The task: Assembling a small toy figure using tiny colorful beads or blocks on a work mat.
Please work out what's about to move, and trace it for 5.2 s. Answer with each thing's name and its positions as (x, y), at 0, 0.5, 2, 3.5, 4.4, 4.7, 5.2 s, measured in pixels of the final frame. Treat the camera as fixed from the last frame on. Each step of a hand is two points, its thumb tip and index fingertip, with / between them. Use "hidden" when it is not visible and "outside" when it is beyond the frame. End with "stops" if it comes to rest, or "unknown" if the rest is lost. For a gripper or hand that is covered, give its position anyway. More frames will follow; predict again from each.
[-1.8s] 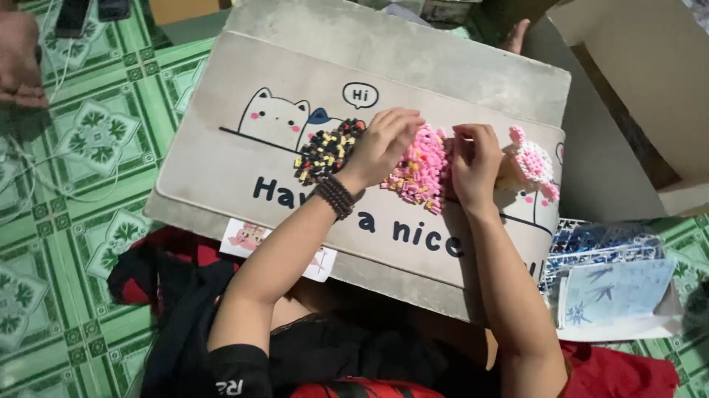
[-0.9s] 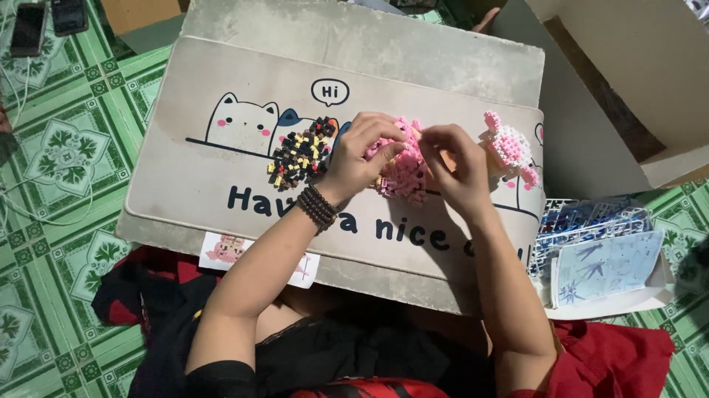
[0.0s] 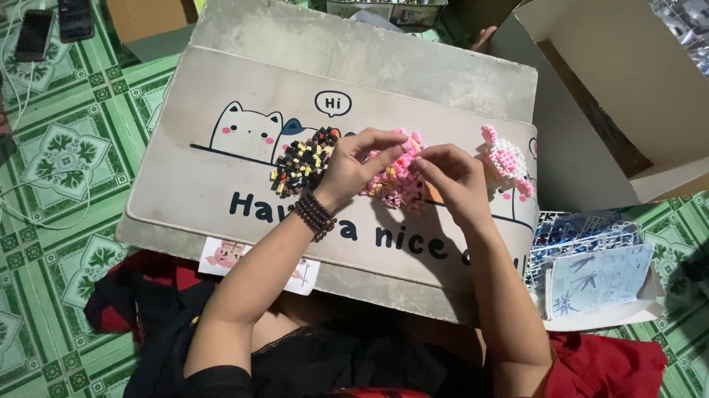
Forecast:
left hand: (402, 151)/(406, 140) (408, 158)/(408, 147) (405, 159)/(411, 151) (412, 167)/(417, 161) (412, 169)/(415, 161) (411, 169)/(411, 161) (381, 139)/(389, 131)
right hand: (415, 162)/(415, 156) (415, 160)/(415, 149) (412, 164)/(411, 154) (415, 164)/(423, 152) (415, 168)/(425, 153) (412, 167)/(422, 149) (428, 152)/(426, 144)

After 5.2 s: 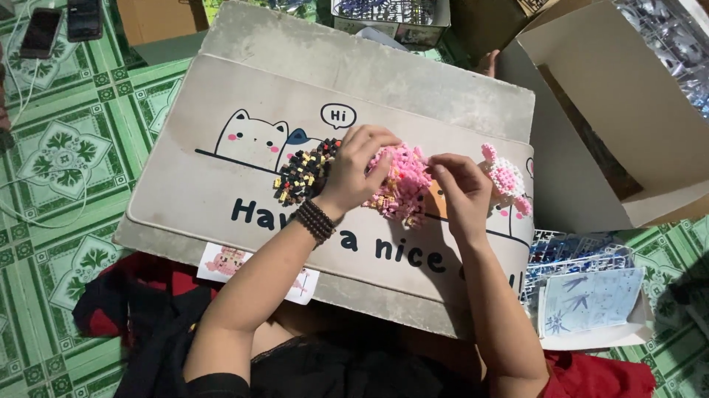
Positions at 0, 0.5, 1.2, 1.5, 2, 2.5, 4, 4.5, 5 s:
left hand: (392, 151)/(400, 144) (388, 156)/(395, 151) (380, 157)/(394, 155) (380, 142)/(396, 141) (370, 150)/(385, 145) (366, 148)/(380, 147) (359, 123)/(365, 114) (362, 128)/(370, 130) (366, 131)/(375, 133)
right hand: (436, 166)/(433, 158) (440, 162)/(438, 152) (437, 165)/(434, 156) (438, 166)/(432, 154) (431, 169)/(431, 155) (428, 169)/(429, 156) (373, 358)/(335, 379) unknown

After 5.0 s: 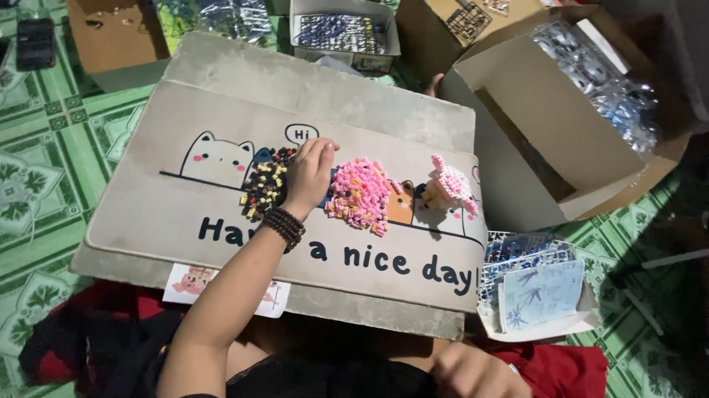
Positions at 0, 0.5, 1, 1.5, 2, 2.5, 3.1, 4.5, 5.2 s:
left hand: (328, 147)/(337, 150) (335, 144)/(342, 147) (336, 147)/(341, 150) (342, 167)/(347, 160) (346, 167)/(357, 156) (359, 173)/(368, 159) (364, 177)/(362, 170) (335, 152)/(335, 149) (335, 154)/(336, 152)
right hand: outside (349, 321)/(358, 319) (360, 186)/(360, 187) (375, 181)/(373, 178) (368, 192)/(368, 181) (375, 179)/(371, 175) (378, 175)/(374, 175) (401, 179)/(396, 175) (394, 178)/(391, 171)

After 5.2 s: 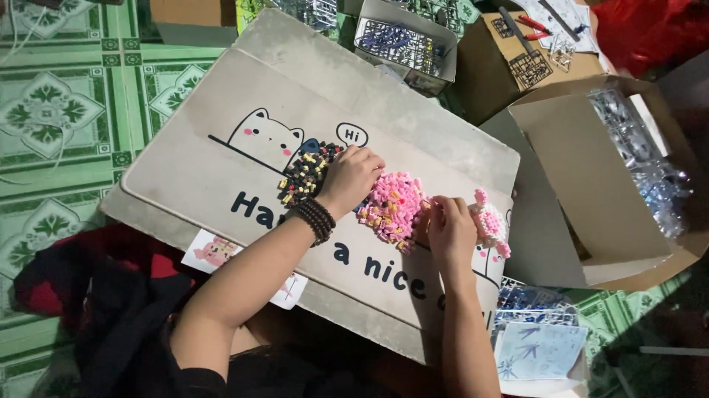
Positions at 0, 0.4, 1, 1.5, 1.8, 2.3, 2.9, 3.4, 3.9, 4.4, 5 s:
left hand: (381, 169)/(383, 167) (374, 168)/(381, 166) (379, 172)/(377, 167) (414, 200)/(415, 189) (414, 201)/(418, 192) (416, 204)/(418, 197) (417, 205)/(419, 197) (414, 205)/(419, 198) (366, 162)/(367, 161) (364, 166)/(366, 169) (366, 179)/(370, 178)
right hand: (435, 207)/(432, 199) (432, 208)/(429, 203) (426, 211)/(427, 205) (411, 205)/(415, 193) (412, 207)/(411, 193) (414, 206)/(408, 203) (419, 205)/(411, 204) (416, 204)/(408, 204) (426, 200)/(423, 198) stops

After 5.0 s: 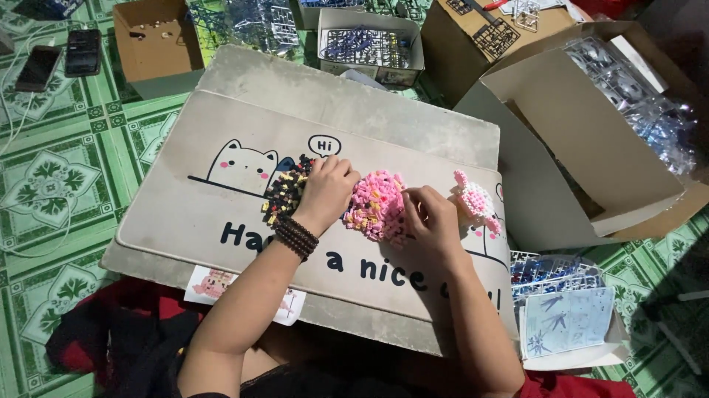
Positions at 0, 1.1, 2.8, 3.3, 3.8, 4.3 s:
left hand: (350, 183)/(352, 181) (393, 189)/(385, 168) (369, 175)/(366, 174) (372, 176)/(370, 174) (361, 168)/(362, 168) (394, 175)/(396, 172)
right hand: (405, 195)/(402, 195) (384, 202)/(395, 172) unknown

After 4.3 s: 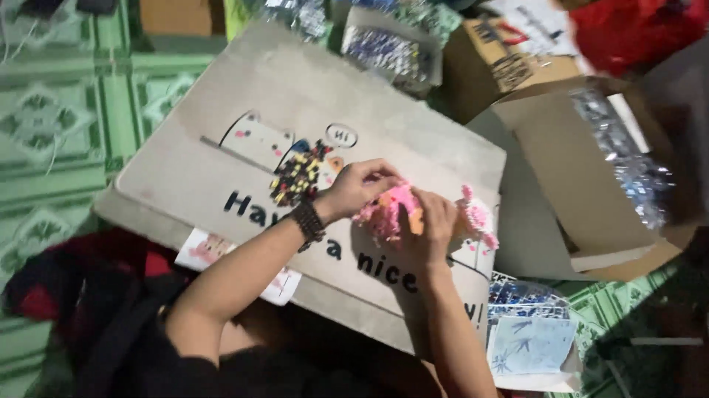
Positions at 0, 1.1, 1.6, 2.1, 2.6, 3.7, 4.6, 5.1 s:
left hand: (401, 184)/(403, 182) (407, 201)/(409, 194) (408, 209)/(410, 202) (411, 205)/(411, 199) (406, 211)/(404, 210) (408, 211)/(406, 210) (392, 190)/(394, 187) (357, 184)/(362, 182)
right hand: (399, 207)/(415, 190) (413, 205)/(412, 202) (419, 205)/(418, 202) (412, 206)/(415, 205) (409, 209)/(412, 208) (411, 211)/(409, 204) (412, 209)/(413, 198) (403, 216)/(402, 199)

